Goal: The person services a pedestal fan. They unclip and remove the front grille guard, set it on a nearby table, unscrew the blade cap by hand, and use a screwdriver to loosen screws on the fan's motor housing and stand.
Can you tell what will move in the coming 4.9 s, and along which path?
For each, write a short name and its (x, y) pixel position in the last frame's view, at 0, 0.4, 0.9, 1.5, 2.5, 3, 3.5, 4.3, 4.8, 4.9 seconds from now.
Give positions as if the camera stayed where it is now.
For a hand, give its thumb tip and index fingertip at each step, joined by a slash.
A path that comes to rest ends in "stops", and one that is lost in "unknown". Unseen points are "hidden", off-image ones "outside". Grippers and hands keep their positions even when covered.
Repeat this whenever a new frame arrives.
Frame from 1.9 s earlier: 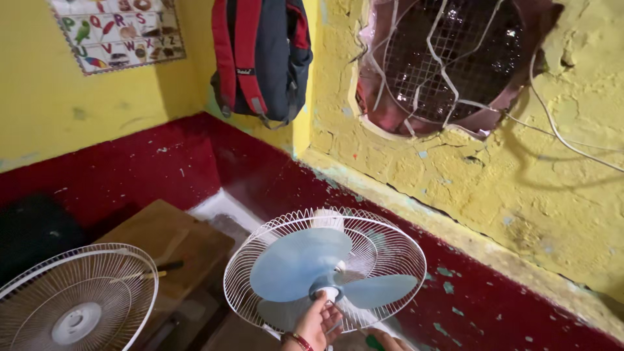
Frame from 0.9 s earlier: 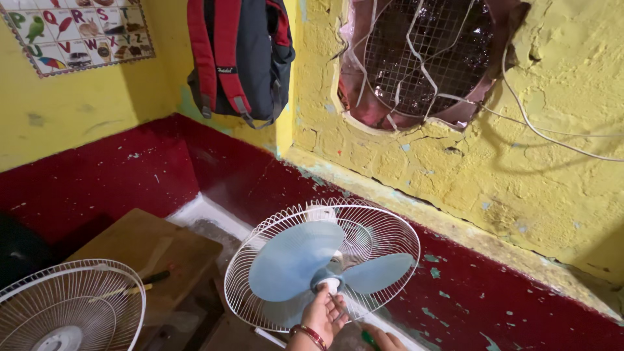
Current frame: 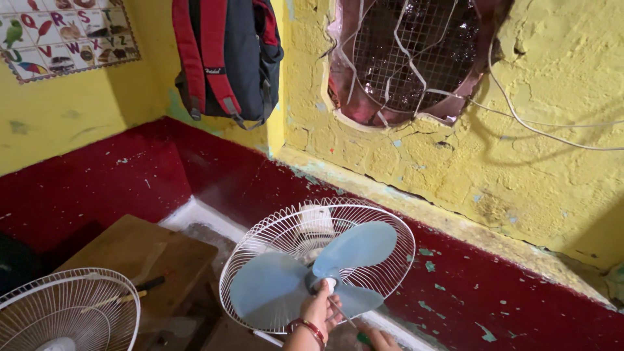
white pedestal fan with blue blades: (319, 265) (318, 264) (311, 265) (308, 265) (307, 264) (304, 261) (303, 258) (314, 258) (320, 265) (320, 263)
green-handled screwdriver: (362, 336) (358, 338) (349, 335) (349, 331) (348, 329) (350, 316) (346, 296) (344, 293) (358, 313) (355, 313)
left hand: (325, 274)/(336, 286) (322, 273)/(340, 285) (311, 275)/(332, 284) (304, 277)/(325, 281) (301, 279)/(325, 281) (298, 275)/(319, 277) (304, 264)/(320, 271) (314, 266)/(328, 272) (325, 272)/(333, 277) (324, 272)/(332, 278)
right hand: (357, 332)/(354, 309) (351, 336)/(350, 315) (347, 335)/(344, 318) (353, 346)/(349, 319) (353, 341)/(347, 315) (354, 326)/(350, 311) (354, 301)/(347, 291) (348, 291)/(344, 288) (364, 320)/(358, 304) (360, 320)/(356, 307)

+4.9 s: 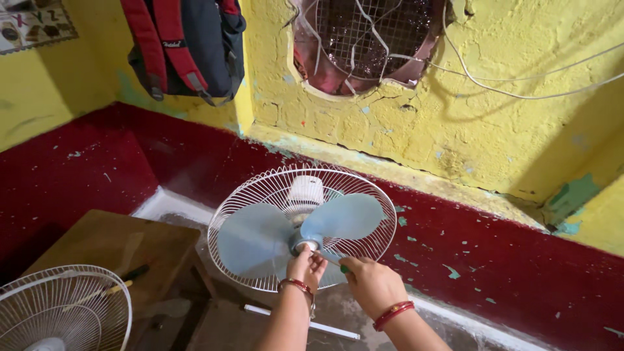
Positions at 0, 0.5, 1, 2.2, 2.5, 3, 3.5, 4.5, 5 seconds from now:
white pedestal fan with blue blades: (303, 231) (302, 232) (285, 234) (266, 239) (266, 235) (285, 233) (288, 226) (270, 230) (255, 226)
green-handled screwdriver: (342, 267) (348, 264) (369, 251) (363, 224) (369, 233) (379, 252) (372, 225) (358, 269) (353, 278)
left hand: (308, 238)/(316, 243) (307, 239)/(312, 246) (296, 245)/(279, 255) (309, 183)/(261, 175) (308, 194)/(266, 172) (307, 215)/(277, 183) (293, 208)/(278, 171) (198, 292)/(197, 294) (275, 266)/(260, 269)
right hand: (347, 272)/(343, 262) (353, 270)/(348, 259) (381, 263)/(371, 241) (372, 235)/(365, 219) (377, 244)/(369, 230) (393, 258)/(379, 248) (381, 235)/(376, 221) (361, 272)/(361, 265) unknown

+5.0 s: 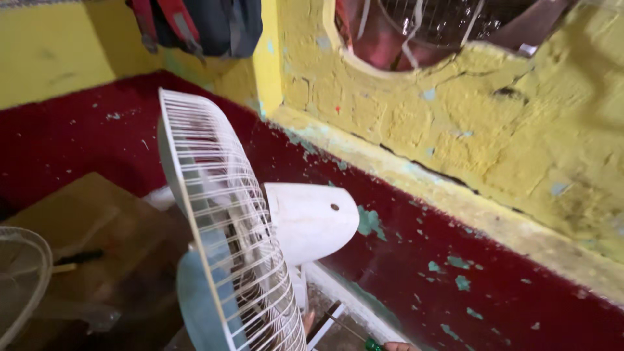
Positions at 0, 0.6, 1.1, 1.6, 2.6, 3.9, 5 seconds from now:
white pedestal fan with blue blades: (261, 234) (271, 201) (288, 199) (284, 199) (288, 217) (293, 235) (301, 290)
green-handled screwdriver: (376, 337) (368, 345) (381, 335) (390, 333) (351, 317) (347, 322) (351, 291)
left hand: (279, 289)/(261, 286) (316, 274)/(290, 253) (324, 300)/(318, 264) (324, 277)/(305, 248) (326, 275)/(314, 234) (327, 276)/(317, 243) (342, 301)/(357, 296)

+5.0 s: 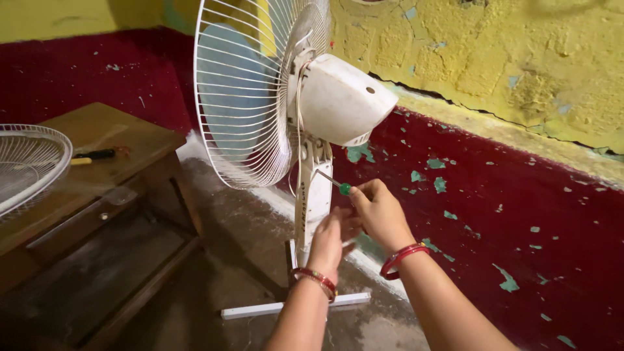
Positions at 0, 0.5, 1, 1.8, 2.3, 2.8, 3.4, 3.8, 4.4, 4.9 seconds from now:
left hand: (334, 212)/(348, 211) (341, 197)/(351, 200) (337, 196)/(347, 197) (344, 197)/(349, 203) (355, 201)/(363, 202) (350, 186)/(356, 195) (352, 189)/(362, 193) (348, 188)/(353, 196) (344, 183)/(348, 201) (345, 182)/(353, 190)
right hand: (349, 190)/(358, 191) (349, 205)/(360, 204) (340, 204)/(356, 200) (351, 222)/(354, 201) (369, 197)/(371, 212) (360, 207)/(375, 205) (361, 199)/(366, 213) (359, 206)/(369, 201) (352, 211)/(368, 210) (352, 209)/(371, 206)

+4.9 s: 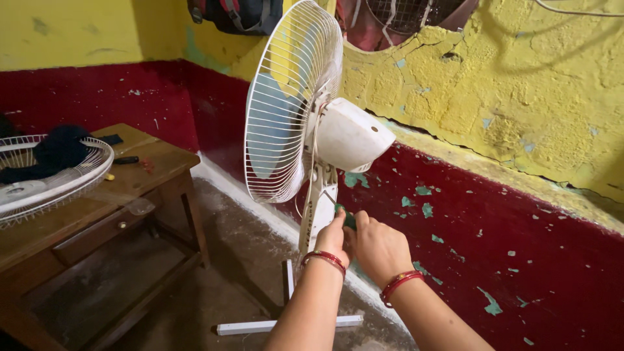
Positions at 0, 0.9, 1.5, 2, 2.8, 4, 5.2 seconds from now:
green-handled screwdriver: (339, 209) (337, 213) (339, 207) (336, 210) (353, 213) (356, 217) (357, 208)
left hand: (341, 205)/(348, 212) (334, 215)/(341, 216) (338, 210)/(347, 211) (342, 207)/(348, 215) (365, 220)/(363, 224) (365, 223)/(365, 229) (361, 208)/(371, 213)
right hand: (346, 228)/(364, 226) (346, 221)/(354, 232) (345, 219)/(359, 223) (346, 226)/(358, 227) (366, 236)/(381, 235) (369, 236)/(383, 242) (376, 229)/(377, 214)

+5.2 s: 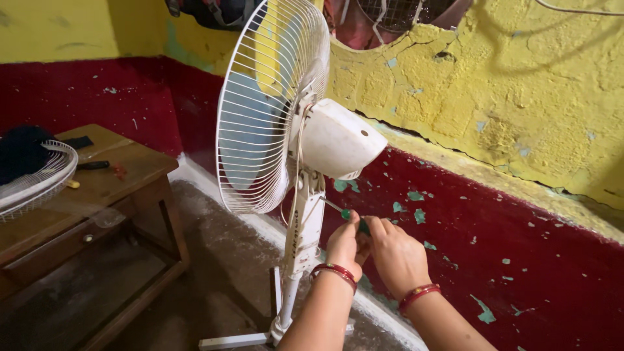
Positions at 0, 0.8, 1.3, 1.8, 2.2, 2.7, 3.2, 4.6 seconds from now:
green-handled screwdriver: (347, 214) (343, 213) (340, 217) (345, 218) (346, 224) (344, 231) (333, 265) (329, 269)
left hand: (352, 213)/(361, 219) (344, 218)/(355, 217) (336, 223)/(345, 224) (349, 240)/(347, 227) (354, 258)/(354, 243) (354, 270)/(351, 254) (347, 301)/(352, 287) (335, 293)/(343, 280)
right hand: (367, 237)/(369, 222) (362, 229)/(371, 229) (356, 238)/(358, 226) (358, 231)/(366, 244) (360, 240)/(364, 236) (361, 253)/(361, 249) (342, 302)/(350, 285) (347, 301)/(353, 281)

